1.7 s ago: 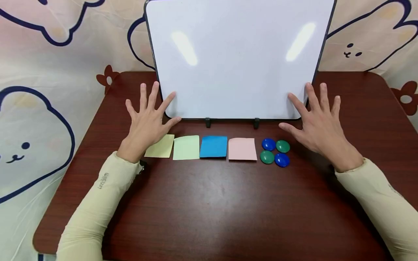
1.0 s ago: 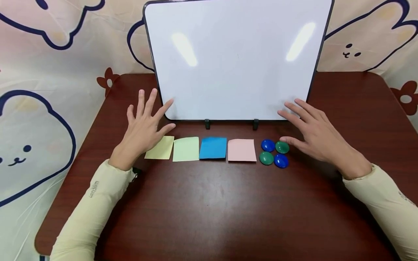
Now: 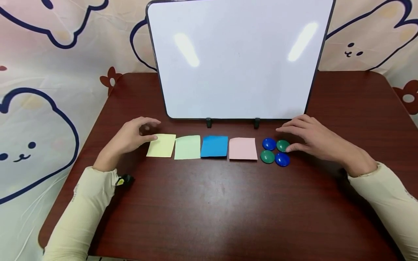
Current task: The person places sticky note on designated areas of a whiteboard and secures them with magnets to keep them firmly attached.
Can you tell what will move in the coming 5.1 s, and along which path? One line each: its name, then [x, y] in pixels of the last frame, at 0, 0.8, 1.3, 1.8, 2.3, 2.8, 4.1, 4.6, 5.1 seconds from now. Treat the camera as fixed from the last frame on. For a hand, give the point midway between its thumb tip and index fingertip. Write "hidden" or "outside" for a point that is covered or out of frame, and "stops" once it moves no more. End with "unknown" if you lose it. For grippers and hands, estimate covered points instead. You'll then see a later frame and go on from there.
yellow sticky note: [161, 146] [161, 146] [162, 147] [162, 147] [162, 146] [162, 145] [161, 137] [162, 133] [165, 128]
round green magnet: [283, 146] [283, 146] [283, 146] [283, 145] [282, 144] [282, 141] [282, 141] [284, 136] [285, 132]
left hand: [154, 131] [150, 136] [151, 136] [150, 136] [150, 136] [150, 134] [147, 127] [147, 122] [147, 118]

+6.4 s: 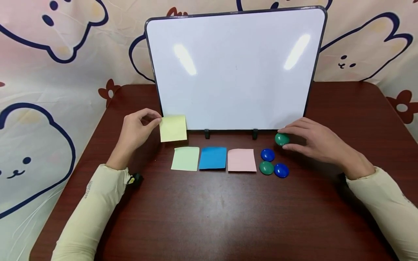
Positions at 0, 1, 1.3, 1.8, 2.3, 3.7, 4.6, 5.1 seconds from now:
yellow sticky note: [173, 128] [177, 119] [178, 119] [180, 113] stops
round green magnet: [282, 138] [279, 138] [278, 137] [277, 139] [276, 136] [271, 131] [267, 126] [264, 125]
left hand: [156, 118] [159, 109] [161, 108] [162, 103] stops
right hand: [279, 142] [275, 141] [274, 141] [274, 141] [273, 140] [269, 135] [263, 129] [261, 128]

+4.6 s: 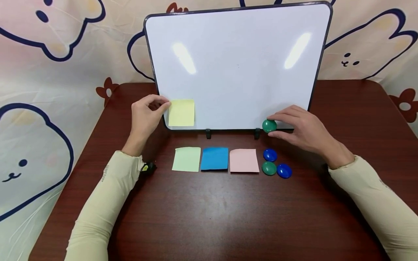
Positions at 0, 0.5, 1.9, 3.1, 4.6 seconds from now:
round green magnet: [270, 125] [267, 125] [250, 117] [238, 114] [227, 113]
right hand: [266, 129] [264, 128] [247, 120] [234, 116] [223, 116]

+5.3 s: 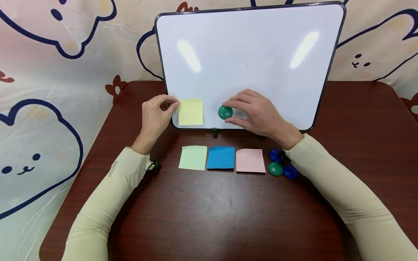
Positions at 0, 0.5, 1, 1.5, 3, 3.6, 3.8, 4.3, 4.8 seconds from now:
round green magnet: [225, 112] [218, 112] [212, 112] [206, 113] [195, 114] [193, 113] [192, 111] [192, 110] [189, 108]
right hand: [221, 114] [214, 114] [208, 115] [201, 115] [190, 116] [187, 115] [187, 114] [188, 111] [185, 111]

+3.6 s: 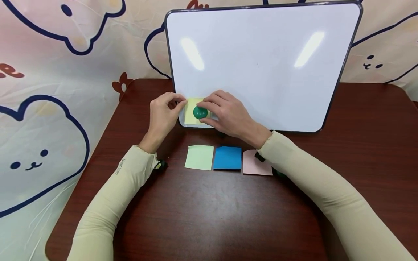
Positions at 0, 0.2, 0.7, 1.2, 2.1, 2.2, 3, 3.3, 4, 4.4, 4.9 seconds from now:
round green magnet: [201, 112] [200, 111] [200, 109] [197, 107] [196, 102] stops
left hand: [181, 100] [182, 100] [182, 100] [182, 100] [182, 100] [182, 100] [180, 101] [179, 110] [184, 133] [189, 142] [189, 147]
right hand: [195, 114] [195, 113] [195, 110] [192, 110] [190, 103] [191, 103] [192, 106] [204, 112] [247, 128] [267, 132] [280, 147]

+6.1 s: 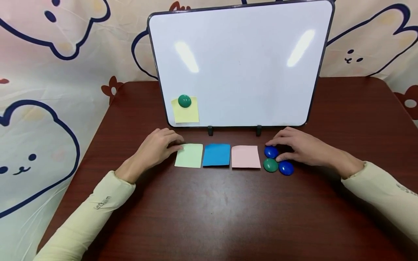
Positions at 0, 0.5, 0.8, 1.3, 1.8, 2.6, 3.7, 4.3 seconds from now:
light green sticky note: [189, 155] [189, 156] [188, 157] [189, 155] [186, 154] [191, 145] [201, 130] [201, 128]
round blue magnet: [271, 152] [271, 152] [271, 152] [272, 153] [273, 151] [274, 150] [276, 141] [276, 141]
left hand: [179, 146] [177, 147] [177, 147] [177, 146] [175, 143] [177, 135] [185, 120] [189, 116]
right hand: [267, 154] [267, 154] [268, 154] [269, 154] [269, 152] [270, 152] [272, 144] [274, 144]

